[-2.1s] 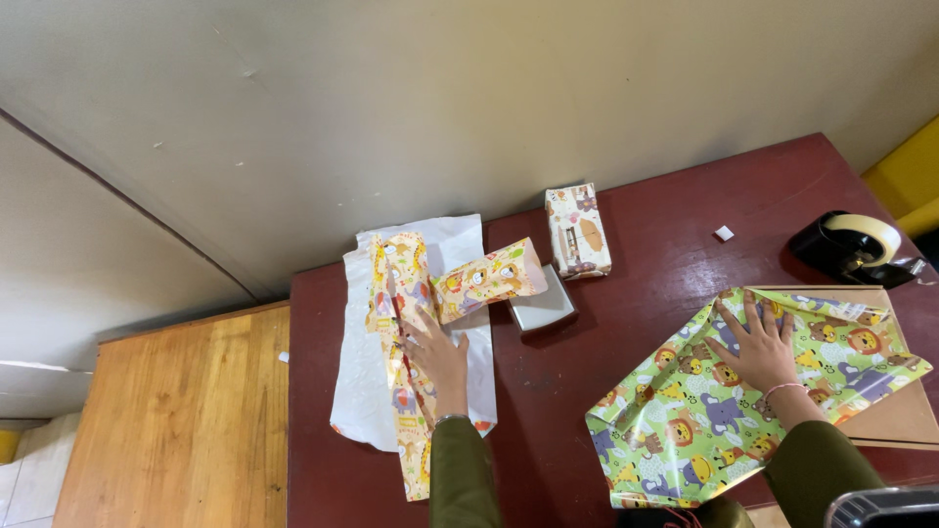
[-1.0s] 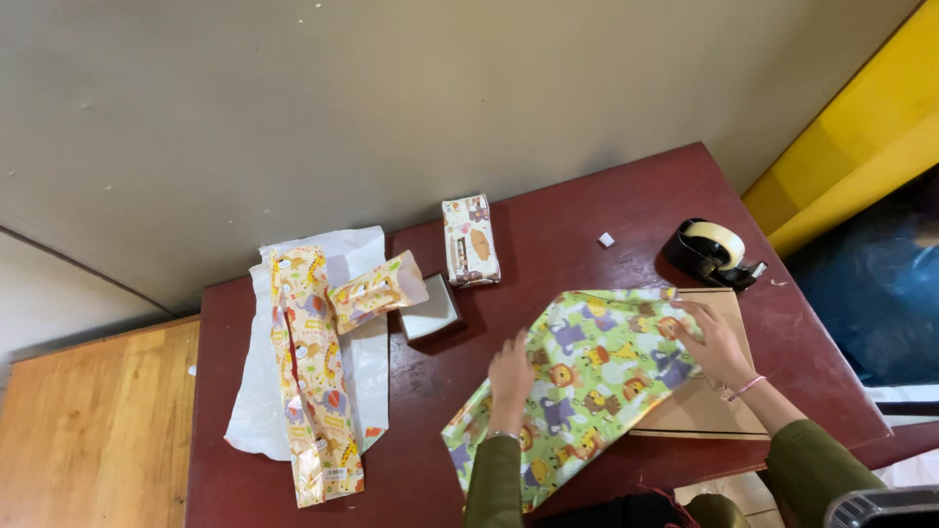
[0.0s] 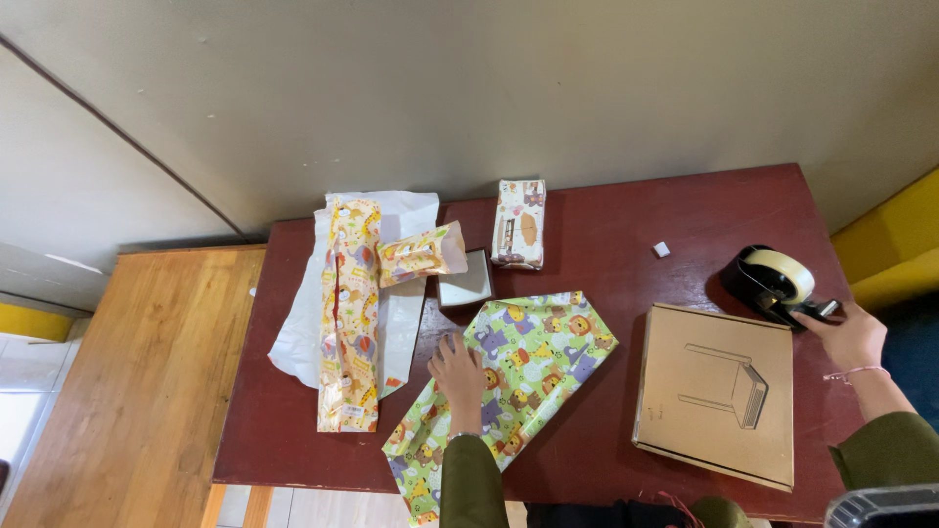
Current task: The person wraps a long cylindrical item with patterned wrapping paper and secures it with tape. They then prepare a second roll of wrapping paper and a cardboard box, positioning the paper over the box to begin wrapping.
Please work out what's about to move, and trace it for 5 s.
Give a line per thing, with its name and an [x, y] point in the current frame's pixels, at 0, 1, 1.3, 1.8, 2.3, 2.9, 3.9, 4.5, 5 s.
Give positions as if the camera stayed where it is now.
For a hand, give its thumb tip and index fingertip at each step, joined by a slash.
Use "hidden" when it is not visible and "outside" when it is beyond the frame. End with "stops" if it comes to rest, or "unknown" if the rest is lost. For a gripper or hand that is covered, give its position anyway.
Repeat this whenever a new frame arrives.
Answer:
green animal-print wrapping paper: [502, 384] [578, 378] [578, 378] [578, 378] [558, 346] [524, 344] [524, 344] [552, 350] [610, 369]
black tape dispenser: [775, 286] [609, 217] [571, 203] [540, 196] stops
flat brown cardboard box: [716, 393] [716, 393] [716, 393] [716, 393] [716, 393] [752, 347] [462, 279] [429, 225] [428, 201]
small white-topped box: [464, 282] [475, 258] [467, 245] [449, 233] [449, 233] [449, 233] hidden hidden hidden
left hand: [472, 349]/[455, 332] [541, 301]/[527, 281] [537, 292]/[524, 272] [550, 309]/[526, 281] [529, 313]/[530, 278] [692, 371]/[671, 336] [463, 338]/[437, 318] [419, 288]/[401, 275] [407, 274]/[369, 270]
right hand: [787, 311]/[823, 319] [658, 258]/[677, 247] [623, 235]/[639, 222] [634, 281]/[657, 253] [692, 312]/[724, 285] [790, 365]/[829, 370] [625, 358]/[619, 329] [601, 370]/[610, 359] [679, 375]/[696, 370]

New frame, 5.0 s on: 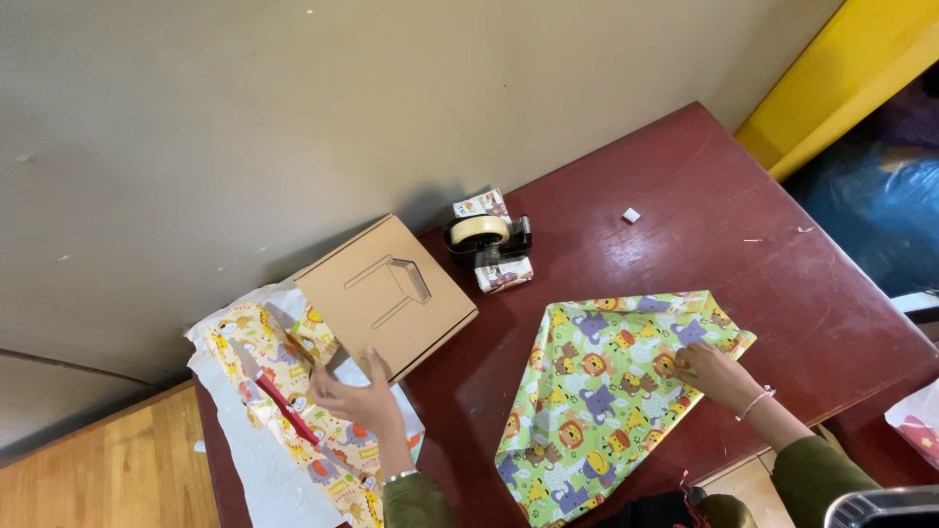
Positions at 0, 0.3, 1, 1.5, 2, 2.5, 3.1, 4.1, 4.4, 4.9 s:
green animal-print wrapping paper: [609, 393] [617, 393] [607, 403] [644, 377] [636, 343] [648, 328] [678, 348] [647, 351] [640, 363] [640, 355]
flat brown cardboard box: [386, 296] [337, 333] stops
left hand: [367, 353]/[322, 362] [568, 378]/[559, 354] [536, 389]/[524, 355] [590, 364]/[595, 364] [645, 390]/[648, 362] [659, 387]/[647, 376] [666, 376]/[637, 349] [429, 408]/[433, 406] [457, 417]/[431, 411] [545, 391]/[525, 364]
right hand: [670, 375]/[683, 364] [662, 366]/[651, 329] [668, 327]/[695, 296] [695, 288]/[680, 301] [650, 322]/[639, 323] [657, 318]/[656, 324] [644, 348]/[653, 349] [815, 297]/[823, 290] [773, 314]/[779, 321] [803, 307]/[808, 295]

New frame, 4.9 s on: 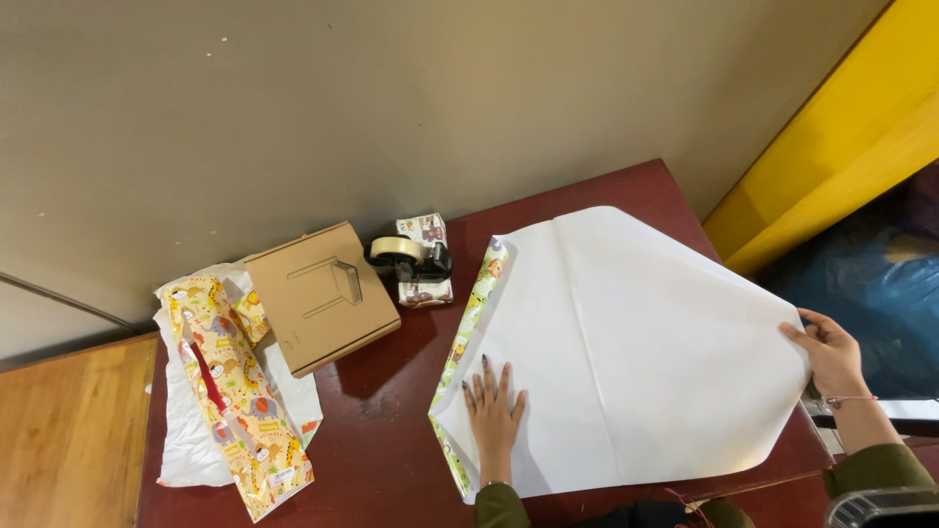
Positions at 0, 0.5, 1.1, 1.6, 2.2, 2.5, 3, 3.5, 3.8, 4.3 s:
green animal-print wrapping paper: [609, 359] [588, 365] [578, 373] [564, 375] [592, 372] [585, 366] [581, 377] [573, 389] [573, 391] [575, 382]
left hand: [523, 392]/[507, 365] [512, 394]/[494, 372] [563, 404]/[549, 369] [566, 411]/[551, 371] [554, 399]/[529, 365] [560, 379]/[533, 357] [578, 382]/[553, 353] [479, 401]/[456, 382] [445, 418]/[419, 401] [571, 397]/[563, 368]
right hand: [781, 326]/[789, 315] [727, 310]/[750, 301] [675, 332]/[708, 336] [654, 378]/[687, 379] [753, 324]/[749, 303] [742, 350]/[740, 331] [629, 373]/[631, 340] [603, 386]/[607, 348] [630, 379]/[637, 343] [712, 332]/[740, 341]

